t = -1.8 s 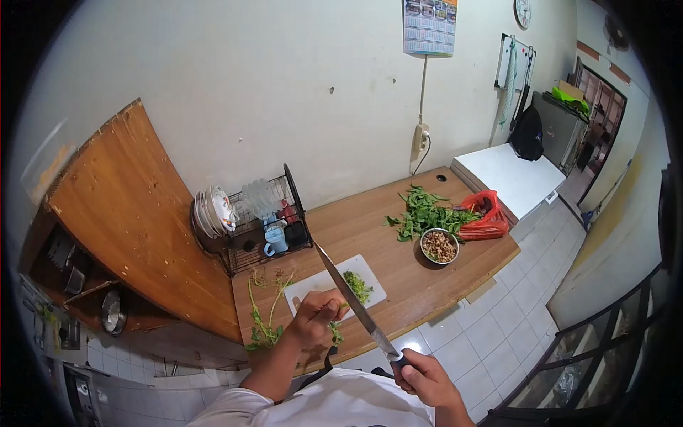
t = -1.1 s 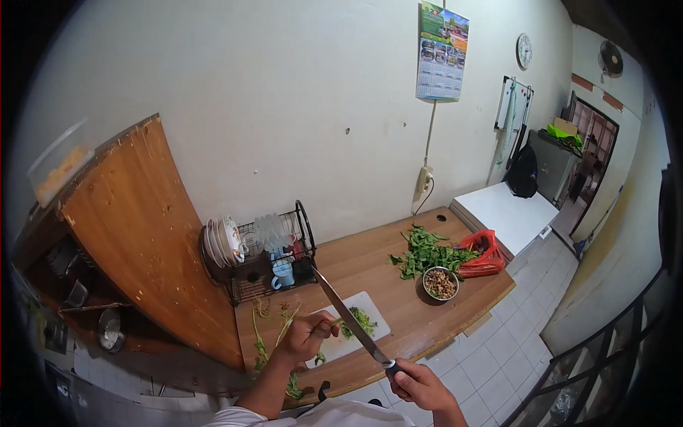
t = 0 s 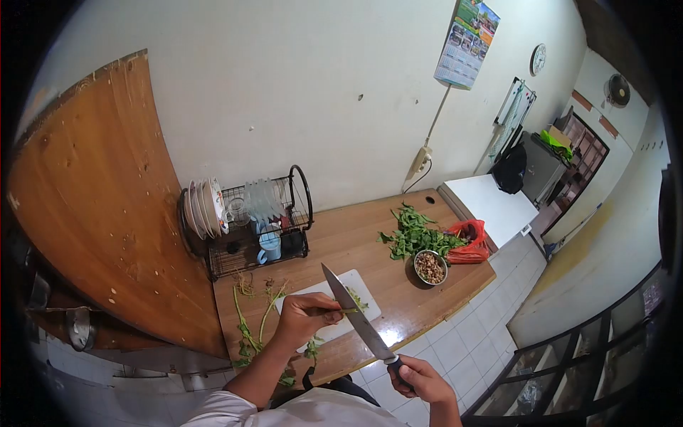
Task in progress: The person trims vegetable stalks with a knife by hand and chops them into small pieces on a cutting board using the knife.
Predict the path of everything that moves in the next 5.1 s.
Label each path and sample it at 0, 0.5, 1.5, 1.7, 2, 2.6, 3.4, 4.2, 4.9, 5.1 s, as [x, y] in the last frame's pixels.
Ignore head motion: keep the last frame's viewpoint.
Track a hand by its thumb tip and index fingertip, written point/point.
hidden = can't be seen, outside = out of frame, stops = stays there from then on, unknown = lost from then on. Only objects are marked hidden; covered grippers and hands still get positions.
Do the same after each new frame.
kitchen knife with black handle: [365, 331] [404, 326] [430, 326] [426, 324] [427, 321] [431, 319] [431, 317] [422, 318] stops
leafy green vegetable stalk: [334, 314] [378, 310] [408, 320] [413, 313] [412, 310] [420, 306] [416, 300] [414, 301] [405, 302] [403, 304]
left hand: [339, 318]/[338, 307] [387, 314]/[385, 309] [416, 319]/[415, 319] [421, 311]/[419, 311] [420, 307]/[415, 311] [428, 311]/[427, 309] [421, 302]/[421, 298] [411, 298]/[409, 297] [407, 300]/[408, 291] [405, 302]/[406, 295]
right hand: [405, 365]/[395, 378] [434, 362]/[426, 373] [459, 358]/[444, 368] [453, 355]/[440, 366] [454, 353]/[441, 363] [460, 351]/[442, 363] [455, 347]/[443, 359] stops

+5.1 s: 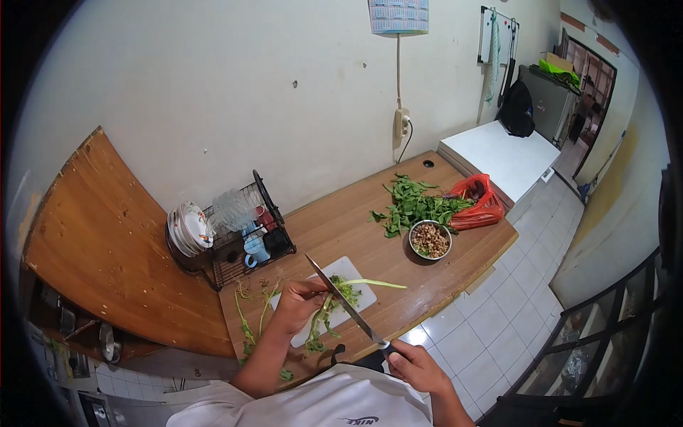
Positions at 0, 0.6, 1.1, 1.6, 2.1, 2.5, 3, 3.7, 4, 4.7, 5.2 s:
kitchen knife with black handle: [355, 315] [370, 309] [365, 315] [365, 316] [374, 310] [366, 310] [361, 315] [357, 315] [351, 315] [352, 308] [343, 279]
leafy green vegetable stalk: [327, 298] [345, 296] [335, 299] [340, 300] [350, 298] [334, 292] [318, 292] [323, 291] [310, 287] [285, 295] [294, 297]
left hand: [328, 295]/[332, 288] [346, 297]/[352, 292] [341, 298]/[342, 293] [342, 291]/[344, 292] [348, 292]/[354, 292] [335, 293]/[341, 289] [326, 286]/[330, 290] [327, 287]/[329, 293] [313, 274]/[323, 279] [289, 290]/[291, 298] [293, 294]/[298, 301]
right hand: [391, 352]/[387, 360] [400, 348]/[393, 359] [397, 349]/[397, 363] [396, 352]/[391, 363] [402, 345]/[396, 357] [397, 344]/[394, 357] [395, 350]/[389, 361] [388, 352]/[384, 361] [381, 349]/[381, 360] [374, 336]/[375, 349] [342, 324]/[349, 317]

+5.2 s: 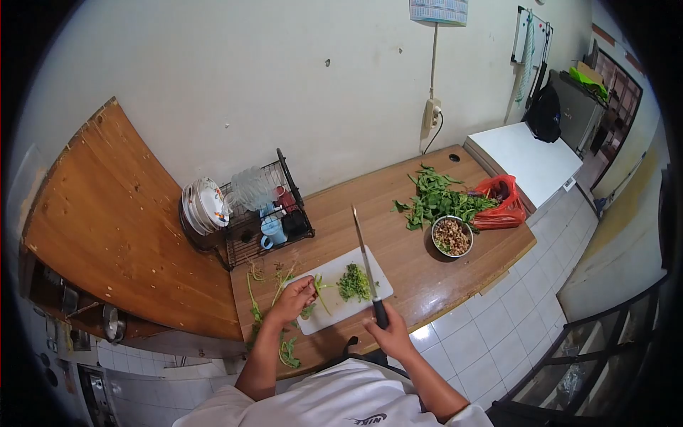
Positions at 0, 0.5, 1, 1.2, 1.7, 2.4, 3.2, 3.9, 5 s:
kitchen knife with black handle: [369, 272] [324, 261] [330, 276] [324, 269] [347, 250] [356, 312] [345, 312] [341, 312] [343, 299]
leafy green vegetable stalk: [315, 287] [289, 287] [267, 275] [285, 281] [310, 292] [321, 309] [318, 306] [314, 302] [311, 298]
left hand: [314, 284]/[319, 292] [287, 285]/[292, 291] [256, 268]/[262, 276] [275, 275]/[276, 280] [312, 294]/[309, 290] [324, 307]/[325, 299] [323, 303]/[326, 295] [320, 302]/[323, 294] [318, 294]/[326, 281]
right hand: [364, 320]/[372, 313] [319, 307]/[327, 296] [328, 300]/[335, 292] [326, 300]/[335, 295] [333, 300]/[339, 296] [379, 346]/[371, 359] [370, 343]/[365, 359] [369, 344]/[361, 361] [369, 330]/[363, 349]

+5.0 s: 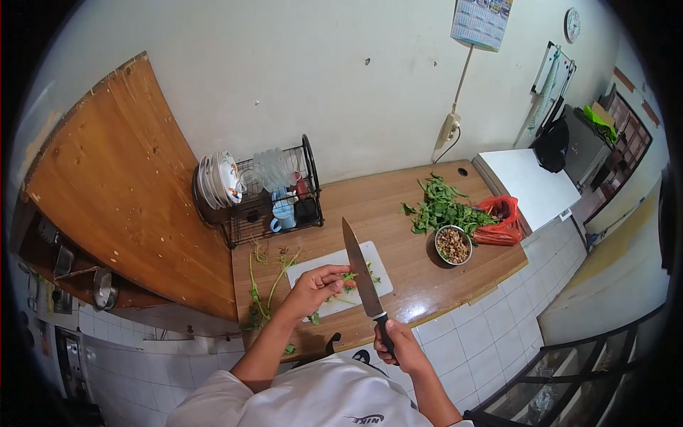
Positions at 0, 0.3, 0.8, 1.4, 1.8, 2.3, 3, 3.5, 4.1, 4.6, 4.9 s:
kitchen knife with black handle: [366, 288] [360, 289] [346, 297] [321, 305] [321, 316] [312, 309] [314, 305] [331, 308] [343, 315] [336, 312] [332, 310]
leafy green vegetable stalk: [335, 284] [333, 284] [328, 283] [304, 288] [308, 295] [293, 287] [302, 279] [310, 285] [292, 278] [301, 280] [300, 283]
thin pale green stalk strip: hidden hidden hidden hidden hidden hidden [351, 290] [314, 295] stops
left hand: [343, 281]/[350, 270] [339, 284]/[343, 277] [331, 281]/[332, 277] [305, 293]/[312, 289] [306, 294]/[313, 296] [295, 280]/[300, 271] [303, 274]/[310, 278] [310, 284]/[312, 285] [300, 277]/[301, 270] [310, 278]/[310, 268] [312, 283]/[309, 279]
right hand: [389, 319]/[379, 337] [385, 319]/[376, 337] [369, 325]/[362, 343] [344, 331]/[339, 349] [337, 342]/[331, 358] [330, 335]/[325, 352] [331, 332]/[326, 346] [338, 334]/[332, 347] [350, 338]/[347, 350] [344, 336]/[340, 348] [341, 334]/[337, 345]

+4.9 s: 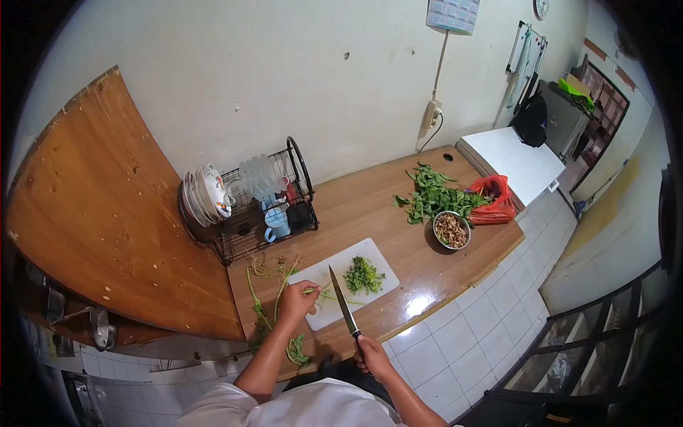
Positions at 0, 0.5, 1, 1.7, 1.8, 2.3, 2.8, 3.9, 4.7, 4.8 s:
kitchen knife with black handle: [347, 314] [353, 317] [336, 311] [346, 314] [347, 314] [350, 312] [352, 310] [352, 317] [358, 323] [356, 327]
leafy green vegetable stalk: [307, 291] [301, 290] [301, 293] [300, 284] [300, 284] [302, 291] [305, 299] [285, 328] stops
thin pale green stalk strip: [334, 299] [334, 299] [334, 299] [334, 299] [334, 299] [334, 299] [334, 299] [334, 299] [316, 291] [315, 290]
left hand: [320, 289]/[316, 286] [313, 284]/[311, 287] [309, 288]/[315, 287] [304, 282]/[306, 285] [304, 282]/[306, 285] [314, 283]/[317, 281] [312, 287]/[315, 290] [281, 315]/[272, 305] [323, 302]/[322, 298] [321, 299]/[320, 294]
right hand: [360, 337]/[358, 349] [366, 340]/[363, 352] [353, 337]/[352, 349] [361, 337]/[359, 350] [361, 337]/[359, 349] [365, 335]/[363, 348] [366, 334]/[365, 347] [365, 339]/[365, 352] stops

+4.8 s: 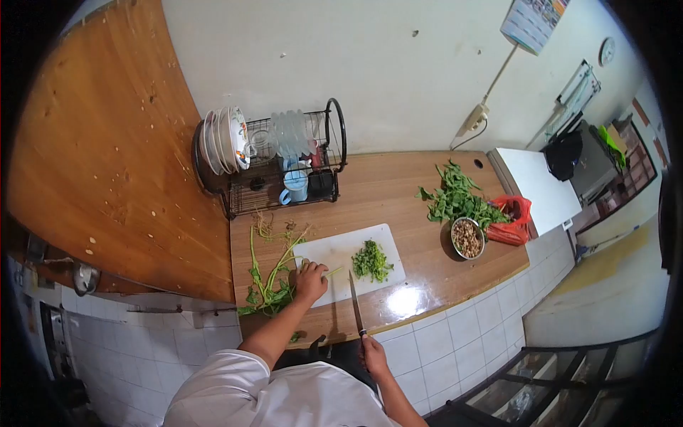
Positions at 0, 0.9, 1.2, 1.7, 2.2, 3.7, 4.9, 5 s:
kitchen knife with black handle: [357, 316] [353, 301] [353, 298] stops
thin pale green stalk strip: [330, 272] [335, 255] [339, 252] [335, 255] [334, 259] [335, 265] [330, 269] [329, 270]
left hand: [325, 277]/[325, 272] [338, 270]/[337, 269] [338, 270]/[337, 269] [336, 271]/[335, 269] stops
right hand: [365, 336]/[362, 348] [361, 320]/[361, 328] [361, 316]/[363, 323] [359, 314]/[361, 321] [360, 317]/[363, 323] [355, 318]/[358, 323] stops

